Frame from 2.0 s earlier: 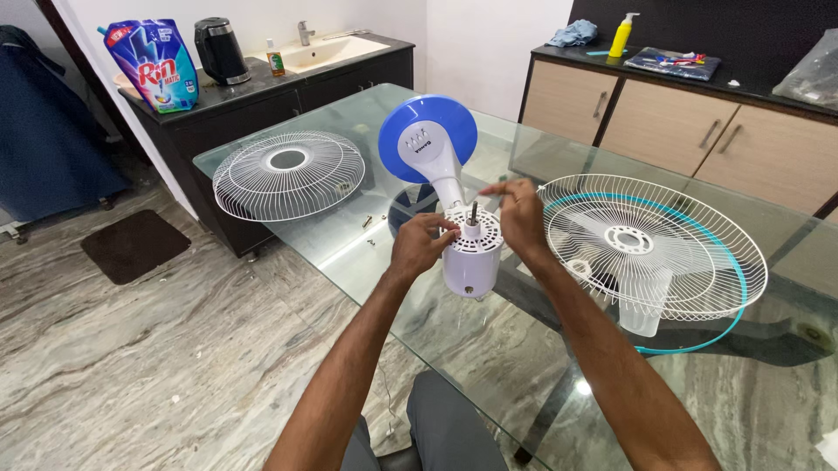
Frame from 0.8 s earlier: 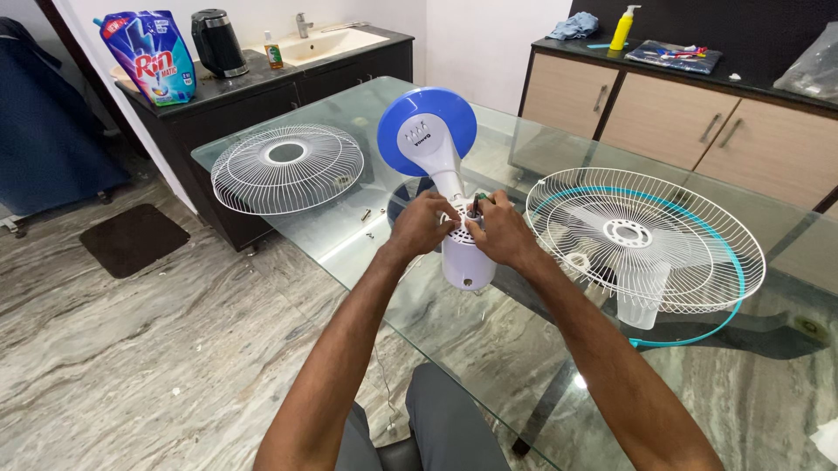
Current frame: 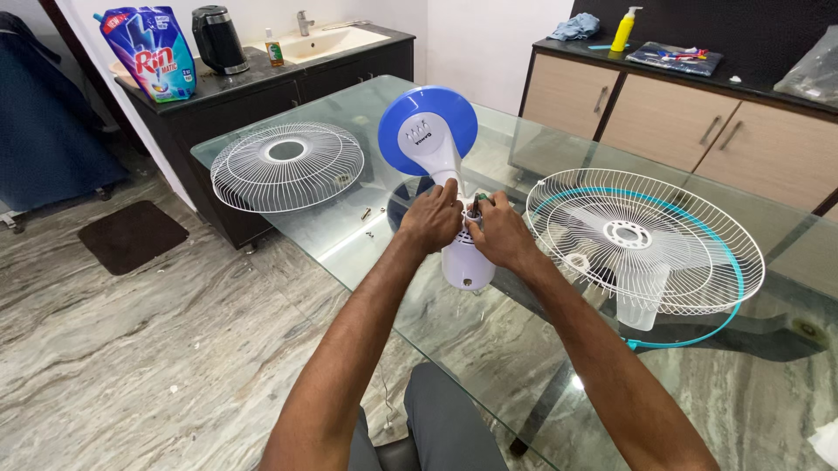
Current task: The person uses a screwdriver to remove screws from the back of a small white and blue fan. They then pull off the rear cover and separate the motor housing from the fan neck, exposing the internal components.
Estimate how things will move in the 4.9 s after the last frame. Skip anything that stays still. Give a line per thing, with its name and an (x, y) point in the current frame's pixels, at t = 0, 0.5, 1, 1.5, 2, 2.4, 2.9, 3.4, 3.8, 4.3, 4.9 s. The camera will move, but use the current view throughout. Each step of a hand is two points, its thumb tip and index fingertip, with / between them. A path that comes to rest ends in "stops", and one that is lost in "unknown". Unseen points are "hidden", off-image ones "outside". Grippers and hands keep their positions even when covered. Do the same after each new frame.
small metal screw: hidden hidden hidden hidden hidden hidden (363, 234) (371, 238) (383, 243) (385, 245) (376, 235)
left hand: (458, 218)/(451, 213) (452, 223)/(451, 211) (455, 223)/(456, 221) (452, 219)/(450, 211) (451, 218)/(451, 212) (434, 209)/(430, 207) (361, 232)/(355, 234) (369, 236)/(363, 240) (372, 249)/(367, 245) (395, 260)/(388, 250) (394, 258)/(379, 241)

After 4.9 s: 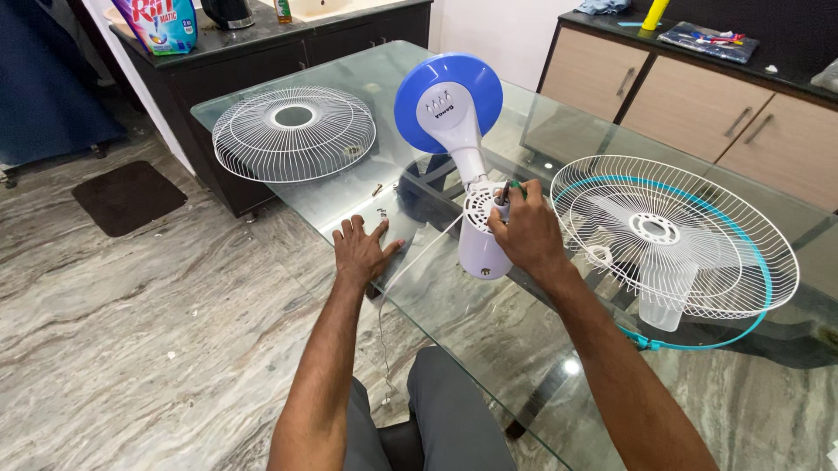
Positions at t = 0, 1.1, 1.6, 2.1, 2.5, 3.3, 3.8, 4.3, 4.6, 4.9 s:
white and blue fan body: (469, 165) (473, 166) (482, 168) (496, 173) (499, 176) (516, 185) stops
green-handled screwdriver: (515, 184) (513, 189) (567, 200) (545, 212) (535, 200) (550, 219) (562, 222) (562, 182) (529, 189) (523, 182)
left hand: (403, 242)/(387, 223) (504, 268)/(464, 196) (507, 259)/(472, 201) (490, 272)/(480, 202) (485, 272)/(480, 201) (484, 272)/(451, 188) (469, 268)/(463, 199) (502, 232)/(465, 189) (496, 227)/(480, 189) (505, 224)/(487, 194)
right hand: (493, 211)/(506, 194) (488, 218)/(503, 195) (547, 186)/(543, 186) (527, 204)/(517, 197) (520, 204)/(514, 191) (522, 213)/(532, 203) (548, 215)/(544, 199) (580, 179)/(605, 146) (540, 178)/(549, 161) (532, 172)/(539, 148)

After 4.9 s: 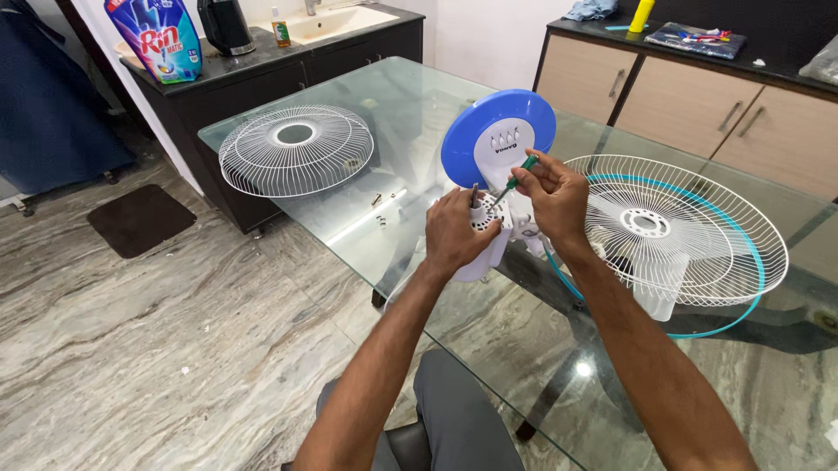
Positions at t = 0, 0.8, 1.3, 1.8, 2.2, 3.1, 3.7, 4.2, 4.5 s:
green-handled screwdriver: (512, 183) (507, 184) (503, 183) (497, 183) (505, 184) (496, 184) (497, 183) (493, 184) (500, 185)
right hand: (520, 172)/(525, 150) (511, 172)/(520, 153) (504, 170)/(523, 150) (498, 172)/(511, 153) (499, 170)/(522, 155) (494, 169)/(508, 154) (489, 170)/(507, 156) (491, 168)/(497, 153) (493, 171)/(514, 159)

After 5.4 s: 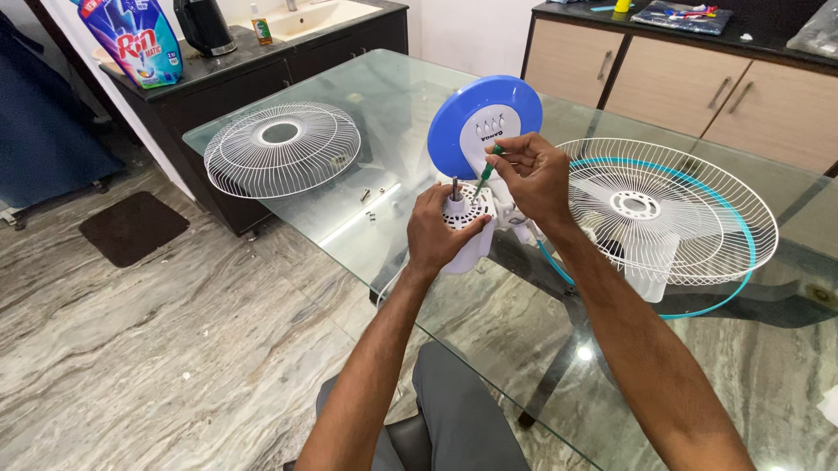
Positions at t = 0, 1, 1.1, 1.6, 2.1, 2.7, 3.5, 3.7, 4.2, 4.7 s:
right hand: (492, 159)/(499, 146) (476, 167)/(482, 139) (473, 173)/(480, 144) (481, 165)/(491, 137) (479, 167)/(489, 137) (471, 166)/(488, 143) (464, 163)/(476, 142) (472, 158)/(488, 146) (469, 166)/(483, 146) (482, 158)/(490, 137)

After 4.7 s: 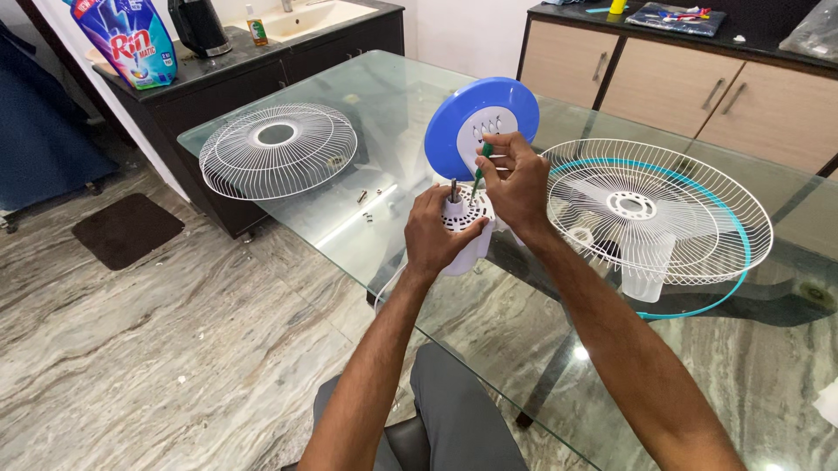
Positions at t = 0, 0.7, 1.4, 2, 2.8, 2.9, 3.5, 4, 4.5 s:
right hand: (480, 159)/(488, 138) (466, 164)/(468, 143) (471, 159)/(474, 140) (475, 161)/(486, 146) (472, 158)/(485, 143) (474, 159)/(488, 143) (472, 159)/(485, 144) (470, 162)/(476, 145) (471, 156)/(483, 144)

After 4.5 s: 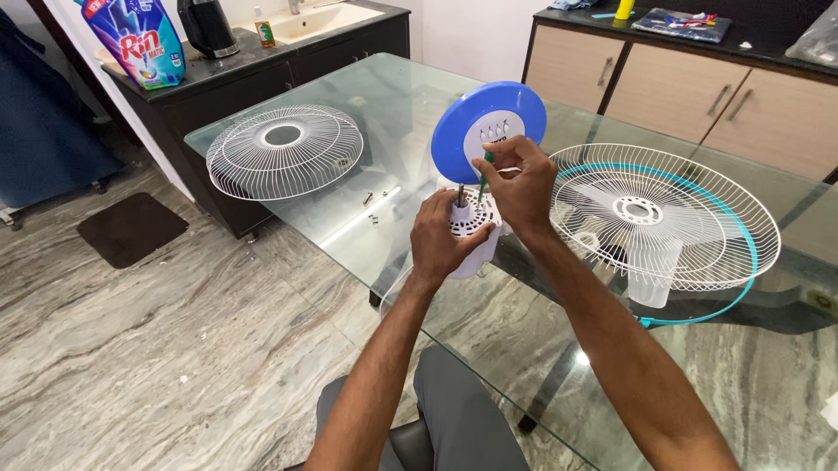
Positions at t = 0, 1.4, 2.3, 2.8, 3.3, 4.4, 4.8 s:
left hand: (491, 227)/(461, 198) (464, 198)/(463, 195) stops

